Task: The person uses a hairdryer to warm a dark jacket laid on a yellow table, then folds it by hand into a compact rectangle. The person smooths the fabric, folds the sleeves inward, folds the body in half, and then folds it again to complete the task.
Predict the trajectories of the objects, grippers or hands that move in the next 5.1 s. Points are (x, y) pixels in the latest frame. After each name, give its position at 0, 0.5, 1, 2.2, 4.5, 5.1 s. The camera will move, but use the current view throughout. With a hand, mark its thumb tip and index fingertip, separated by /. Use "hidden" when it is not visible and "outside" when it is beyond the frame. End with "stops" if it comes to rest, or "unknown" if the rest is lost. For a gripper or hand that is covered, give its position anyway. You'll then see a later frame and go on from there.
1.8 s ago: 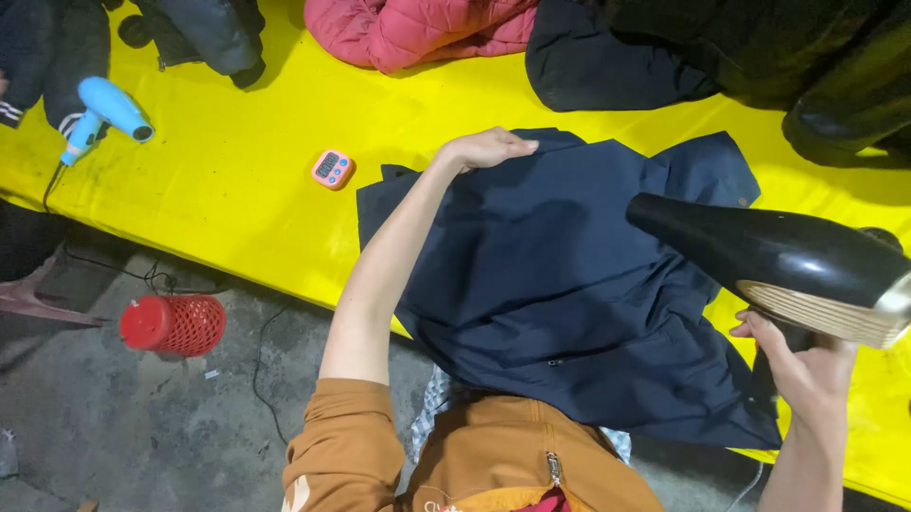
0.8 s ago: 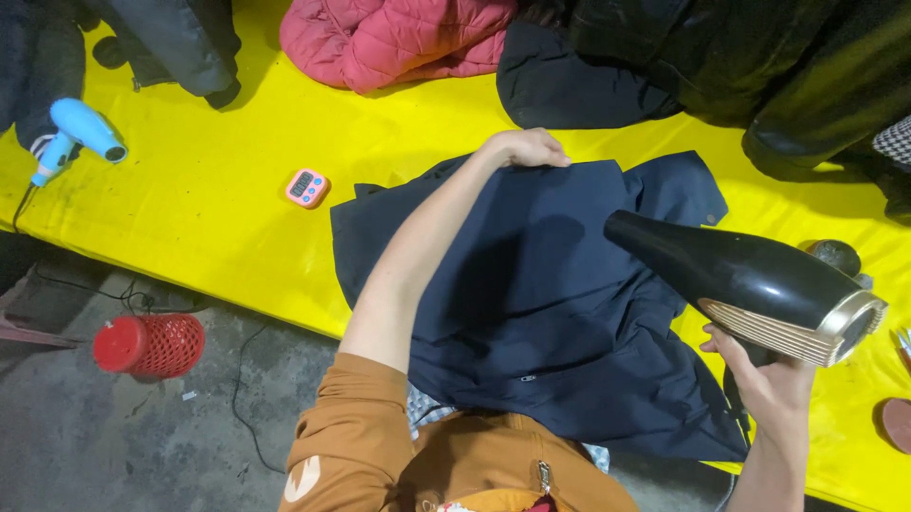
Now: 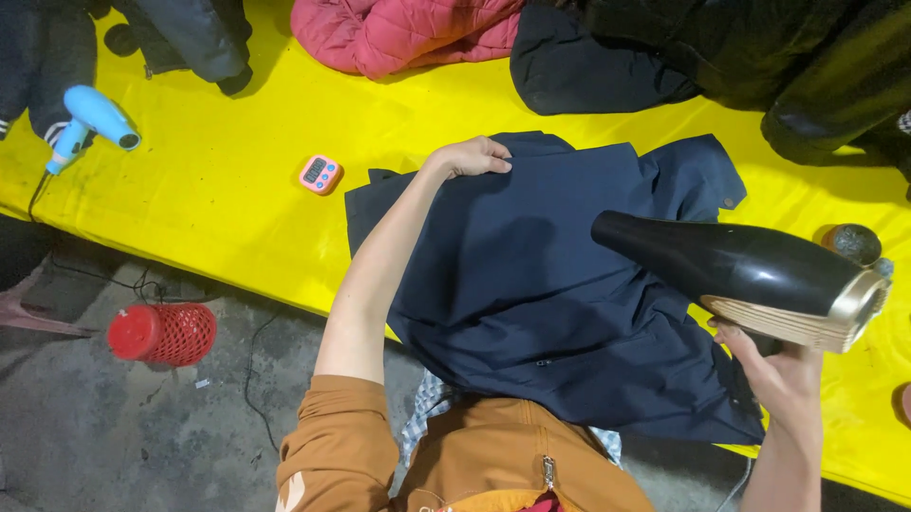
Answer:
black and gold hair dryer: (747, 274) (807, 269) (816, 273) (804, 274) (901, 409) (901, 409)
left hand: (513, 165)/(513, 159) (513, 163)/(516, 164) (511, 164)/(516, 164) (517, 159)/(523, 162) (520, 149)/(508, 123) (552, 172)/(537, 134)
right hand: (719, 326)/(778, 271) (765, 313)/(771, 305) (780, 322)/(799, 309) (757, 326)/(810, 290) unknown

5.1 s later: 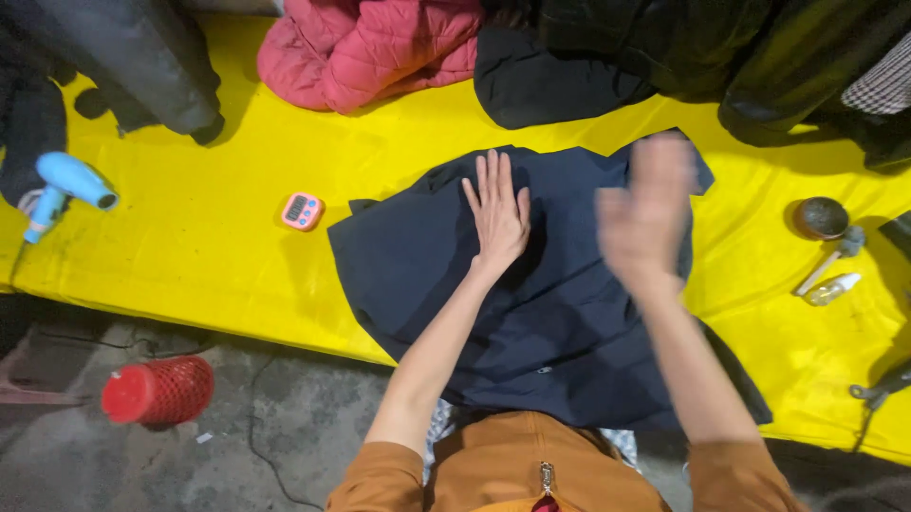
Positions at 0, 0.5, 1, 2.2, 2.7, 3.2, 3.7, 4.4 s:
left hand: (526, 188)/(506, 153) (500, 200)/(489, 171) (460, 192)/(459, 167) (501, 193)/(491, 165) (529, 209)/(520, 178) (483, 211)/(477, 176) (524, 217)/(503, 179) (541, 194)/(537, 164)
right hand: (628, 189)/(658, 150) (506, 202)/(516, 164) (482, 222)/(482, 188) (525, 200)/(535, 165) (545, 186)/(556, 151) (502, 209)/(506, 171) (531, 196)/(546, 162) (544, 190)/(552, 163)

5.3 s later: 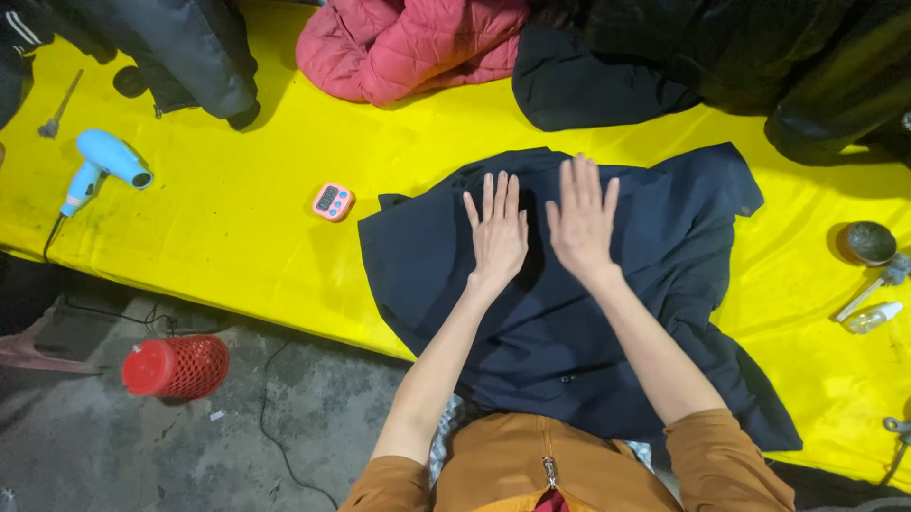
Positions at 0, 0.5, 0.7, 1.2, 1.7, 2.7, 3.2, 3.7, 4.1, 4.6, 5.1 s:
left hand: (524, 212)/(517, 176) (568, 206)/(562, 177) (568, 199)/(563, 166) (565, 200)/(561, 171) (533, 216)/(525, 183) (591, 198)/(581, 163) (580, 198)/(567, 160) (518, 213)/(512, 180) (489, 207)/(487, 180) (497, 208)/(499, 183) (504, 206)/(500, 187)
right hand: (546, 203)/(558, 163) (565, 203)/(574, 169) (573, 198)/(590, 163) (567, 201)/(574, 168) (532, 214)/(540, 179) (583, 199)/(597, 161) (566, 199)/(588, 162) (522, 219)/(530, 184) (515, 214)/(524, 175) (551, 202)/(576, 166) (543, 208)/(563, 172)

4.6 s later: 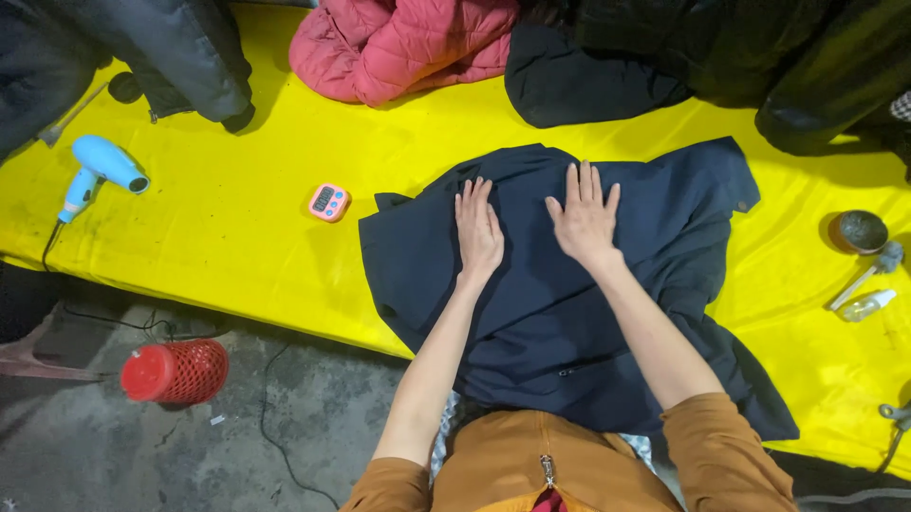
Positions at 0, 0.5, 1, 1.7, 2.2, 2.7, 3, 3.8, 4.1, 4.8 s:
dark navy jacket: (562, 287) (562, 287) (562, 287) (562, 280) (563, 287) (562, 297) (557, 270) (555, 284) (560, 287) (587, 249)
left hand: (489, 204)/(490, 179) (496, 202)/(492, 183) (494, 205)/(485, 179) (433, 177)/(427, 166) (425, 225)/(436, 214) (410, 219)/(411, 217) (431, 169)/(423, 146) (411, 221)/(422, 209) (441, 231)/(428, 198) (406, 203)/(431, 167)
right hand: (542, 196)/(566, 160) (535, 203)/(553, 167) (578, 186)/(592, 163) (674, 135)/(669, 117) (656, 177)/(645, 172) (656, 185)/(659, 191) (666, 114)/(676, 72) (643, 167)/(629, 144) (712, 166)/(678, 149) (768, 111)/(766, 76)

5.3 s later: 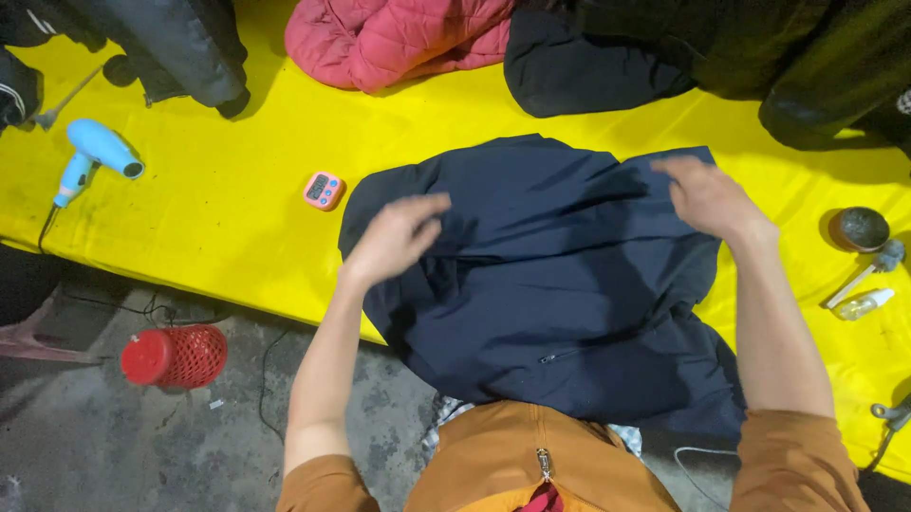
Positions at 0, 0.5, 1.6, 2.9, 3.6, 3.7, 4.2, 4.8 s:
dark navy jacket: (544, 282) (546, 274) (555, 278) (546, 276) (548, 236) (535, 258) (548, 239) (541, 287)
left hand: (436, 224)/(449, 204) (412, 156)/(403, 139) (368, 216)/(377, 207) (452, 291)/(449, 229) (417, 214)/(422, 200) (431, 226)/(440, 223) (418, 235)/(433, 231) (408, 197)/(394, 168)
right hand: (677, 190)/(651, 166) (670, 137)/(663, 130) (762, 148)/(737, 133) (598, 243)/(595, 191) (774, 144)/(767, 113) (717, 186)/(680, 172) (703, 204)/(662, 185) (632, 199)/(626, 164)

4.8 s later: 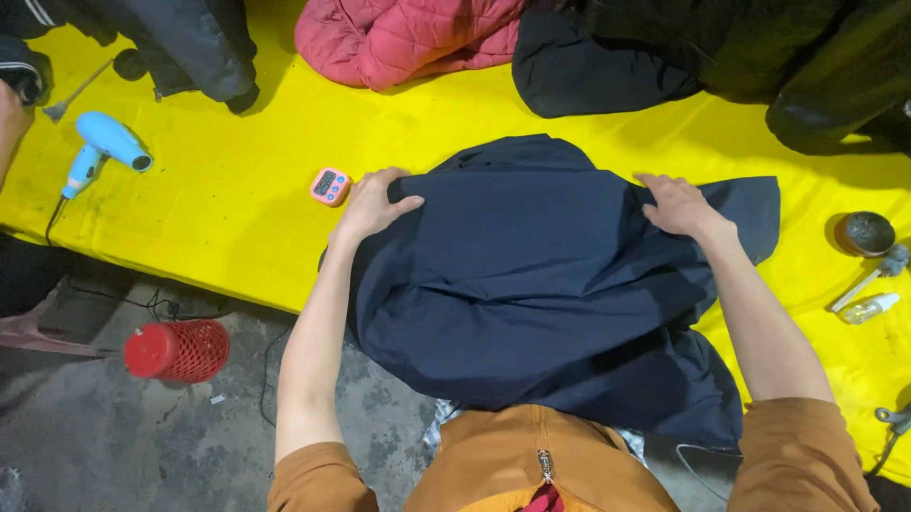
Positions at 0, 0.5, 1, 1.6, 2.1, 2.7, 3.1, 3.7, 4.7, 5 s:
dark navy jacket: (548, 292) (558, 271) (558, 252) (542, 253) (535, 281) (545, 268) (526, 285) (526, 296) (526, 288) (525, 284)
left hand: (418, 200)/(404, 171) (379, 236)/(386, 237) (314, 195)/(330, 184) (348, 132)/(354, 130) (451, 219)/(429, 200) (408, 192)/(416, 174) (429, 241)/(440, 234) (406, 299)/(416, 297) (462, 222)/(475, 240) (426, 194)/(442, 174)
right hand: (639, 205)/(633, 171) (746, 153)/(721, 147) (840, 81)/(872, 69) (756, 101)/(731, 100) (600, 231)/(599, 193) (729, 151)/(702, 119) (710, 222)/(662, 196) (641, 248)/(614, 234) (558, 232)/(540, 202) (614, 193)/(621, 178)

